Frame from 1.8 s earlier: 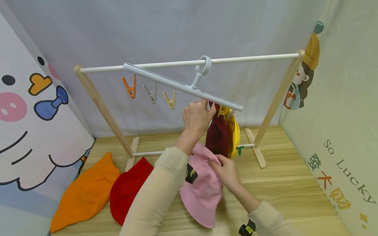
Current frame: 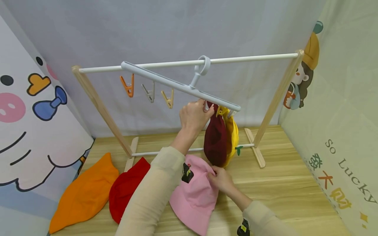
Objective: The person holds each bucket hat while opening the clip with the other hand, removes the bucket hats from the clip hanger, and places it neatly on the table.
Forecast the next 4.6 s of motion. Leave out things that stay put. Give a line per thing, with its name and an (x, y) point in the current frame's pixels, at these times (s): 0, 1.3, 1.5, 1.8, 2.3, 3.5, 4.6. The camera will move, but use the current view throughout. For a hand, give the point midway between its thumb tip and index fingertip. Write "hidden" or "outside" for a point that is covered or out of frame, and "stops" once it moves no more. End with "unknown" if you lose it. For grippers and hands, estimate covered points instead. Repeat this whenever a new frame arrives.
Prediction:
right hand: (205, 171) (204, 165) (204, 164) (205, 164) (205, 163) (202, 158) (214, 138)

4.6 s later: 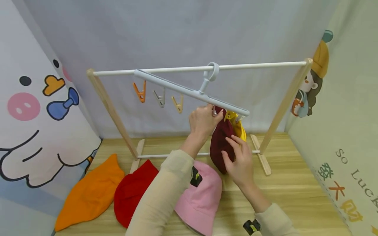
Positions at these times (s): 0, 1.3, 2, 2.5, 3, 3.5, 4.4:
maroon bucket hat: (222, 144) (223, 142) (222, 142) (221, 144) (223, 146) (228, 149) (232, 150)
right hand: (220, 142) (225, 140) (224, 137) (225, 138) (232, 140) (237, 139) (240, 137)

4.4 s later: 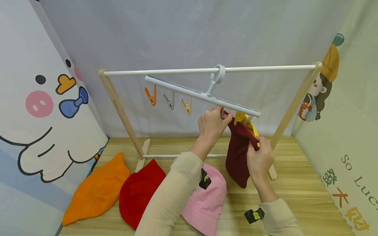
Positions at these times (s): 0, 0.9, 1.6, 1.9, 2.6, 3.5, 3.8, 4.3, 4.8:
maroon bucket hat: (239, 152) (239, 155) (239, 157) (240, 157) (238, 160) (235, 168) (233, 169) (231, 170) (230, 171)
left hand: (222, 115) (221, 116) (217, 116) (217, 118) (225, 123) (229, 123) stops
right hand: (247, 139) (245, 140) (246, 142) (246, 142) (244, 144) (240, 147) (238, 149) (235, 150) (234, 151)

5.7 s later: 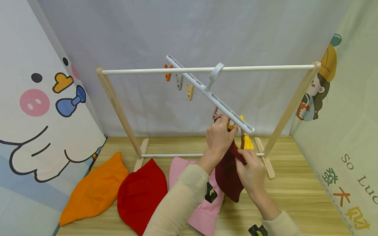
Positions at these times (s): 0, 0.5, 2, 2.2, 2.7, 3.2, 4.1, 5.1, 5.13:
maroon bucket hat: (227, 171) (231, 172) (239, 177) (240, 178) (243, 179) (244, 181) (247, 186) (253, 194) (253, 194)
pale blue clip hanger: (207, 92) (209, 92) (208, 93) (206, 94) (202, 95) (198, 95) (191, 96) (188, 97) (187, 97)
left hand: (227, 124) (230, 123) (230, 123) (229, 123) (227, 122) (224, 120) (221, 117) stops
right hand: (233, 151) (235, 152) (241, 155) (243, 156) (248, 158) (251, 160) (256, 166) (262, 171) (262, 171)

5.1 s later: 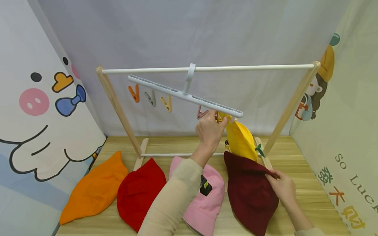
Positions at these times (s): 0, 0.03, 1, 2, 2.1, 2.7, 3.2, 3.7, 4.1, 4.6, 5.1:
right hand: (260, 170) (260, 170) (262, 180) (261, 180) (261, 180) (258, 174) (252, 165) (248, 158) (244, 152) (241, 149) (241, 144)

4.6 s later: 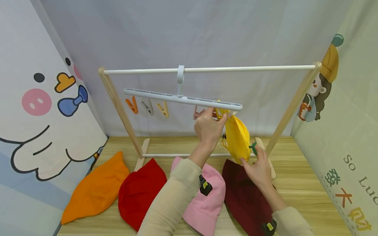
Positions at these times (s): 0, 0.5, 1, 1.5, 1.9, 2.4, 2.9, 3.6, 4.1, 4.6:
yellow bucket hat: (237, 138) (238, 138) (238, 139) (239, 139) (243, 138) (245, 141) (244, 144) (243, 148) (242, 151) (243, 154)
left hand: (217, 113) (218, 113) (219, 114) (219, 114) (219, 114) (219, 114) (219, 114) (214, 114) (214, 119) (218, 123)
right hand: (241, 150) (242, 145) (245, 143) (249, 140) (252, 140) (253, 143) (252, 145) (251, 148) (249, 151) (249, 154)

